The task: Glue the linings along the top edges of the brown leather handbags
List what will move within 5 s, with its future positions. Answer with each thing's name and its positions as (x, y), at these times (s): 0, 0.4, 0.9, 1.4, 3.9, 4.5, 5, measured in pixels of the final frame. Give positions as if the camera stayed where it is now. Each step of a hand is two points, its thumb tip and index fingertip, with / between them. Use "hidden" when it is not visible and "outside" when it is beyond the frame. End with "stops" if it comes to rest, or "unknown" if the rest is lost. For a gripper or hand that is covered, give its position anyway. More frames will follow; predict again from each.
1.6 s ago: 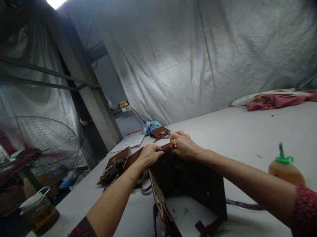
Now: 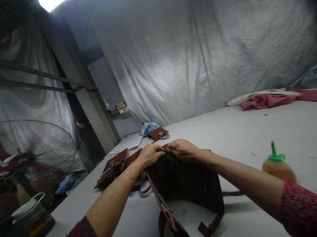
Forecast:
brown leather handbag: (184, 186) (185, 190) (181, 189) (171, 197) hidden hidden (143, 134)
left hand: (165, 154)/(164, 155) (164, 154)/(163, 156) (164, 154)/(166, 155) (164, 155)/(163, 157) (150, 178)/(152, 177) (168, 194)/(168, 186) (171, 196)/(175, 191)
right hand: (170, 148)/(171, 152) (170, 154)/(171, 154) (172, 158)/(170, 150) (167, 156)/(167, 155) unknown

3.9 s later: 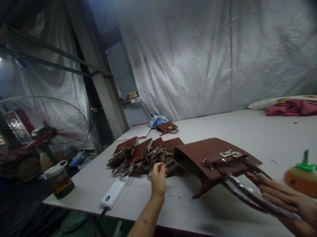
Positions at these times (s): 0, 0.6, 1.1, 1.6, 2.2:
brown leather handbag: hidden hidden (158, 124) (156, 130) (156, 130)
left hand: (163, 164)/(164, 164) (177, 181)/(177, 175) (179, 183)/(184, 180) (180, 185)/(186, 183) (179, 185)/(185, 184)

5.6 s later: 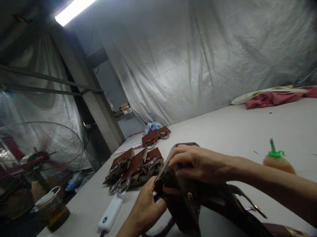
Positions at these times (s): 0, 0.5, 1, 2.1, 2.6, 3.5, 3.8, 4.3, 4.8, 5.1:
brown leather handbag: (198, 194) (195, 193) (196, 193) (191, 194) (191, 194) (187, 193) (187, 193) (184, 191) (185, 192) (186, 192)
left hand: (169, 195)/(172, 181) (165, 177)/(167, 169) (166, 175)/(171, 170) (159, 174)/(163, 178) (161, 175)/(162, 181) (169, 168)/(175, 163) (169, 168)/(175, 166) (172, 158)/(173, 161) (173, 160)/(173, 163) (173, 162)/(174, 165)
right hand: (179, 186)/(175, 182) (169, 170)/(173, 175) (168, 168)/(173, 173) (179, 157)/(172, 152) (177, 157)/(175, 160) (181, 150)/(173, 148) (181, 149)/(176, 151) (179, 149)/(176, 148) (182, 148)/(183, 152) (183, 151)/(183, 154)

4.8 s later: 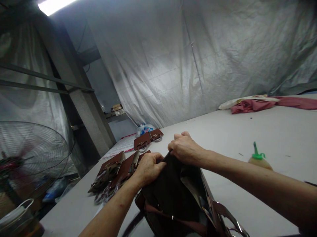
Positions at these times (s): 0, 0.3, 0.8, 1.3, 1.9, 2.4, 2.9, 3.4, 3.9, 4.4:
brown leather handbag: (176, 199) (178, 198) (180, 201) (185, 202) (187, 202) (175, 189) stops
left hand: (165, 164)/(165, 167) (165, 167)/(166, 169) (166, 168)/(166, 170) (168, 162)/(171, 161) (171, 157)/(169, 161) (144, 165)/(146, 161) (165, 162)/(164, 162) (161, 155)/(161, 158) (162, 155)/(161, 158) (160, 155)/(158, 157)
right hand: (174, 152)/(175, 156) (176, 154)/(175, 158) (175, 155)/(175, 158) (178, 152)/(174, 154) (174, 152)/(173, 153) (187, 162)/(183, 154) (189, 160)/(183, 155) (188, 156)/(184, 154) (181, 154)/(181, 155) (171, 154)/(172, 155)

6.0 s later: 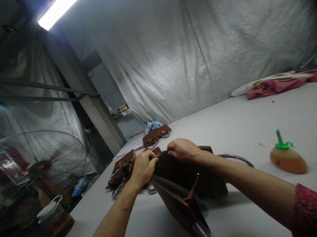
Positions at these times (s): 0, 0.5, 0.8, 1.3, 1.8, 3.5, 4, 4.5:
brown leather handbag: (187, 184) (188, 187) (192, 185) (191, 183) (190, 181) (185, 176) (189, 192) (189, 191)
left hand: (156, 159)/(156, 161) (156, 158)/(155, 159) (155, 166)/(156, 158) (159, 156)/(158, 161) (166, 152)/(165, 157) (150, 176)/(150, 172) (157, 176)/(156, 174) (159, 175)/(159, 170)
right hand: (170, 153)/(170, 154) (164, 155)/(160, 155) (166, 152)/(165, 153) (165, 151)/(166, 153) (175, 151)/(174, 152) unknown

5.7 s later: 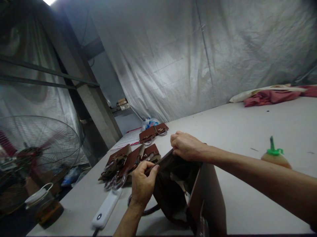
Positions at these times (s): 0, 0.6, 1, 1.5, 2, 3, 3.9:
brown leather handbag: (188, 190) (186, 187) (186, 188) (183, 190) (186, 190) (184, 190) (196, 185)
left hand: (157, 165)/(156, 170) (169, 158)/(164, 160) (168, 160)/(166, 162) (171, 161)/(168, 162) (164, 156)/(165, 158) (175, 152)/(173, 155) (161, 156)/(160, 159)
right hand: (175, 151)/(177, 153) (175, 151)/(177, 152) (182, 150)/(184, 151) (179, 147)/(181, 149) (187, 148)/(186, 151) (186, 146)/(183, 148) (209, 162)/(202, 160)

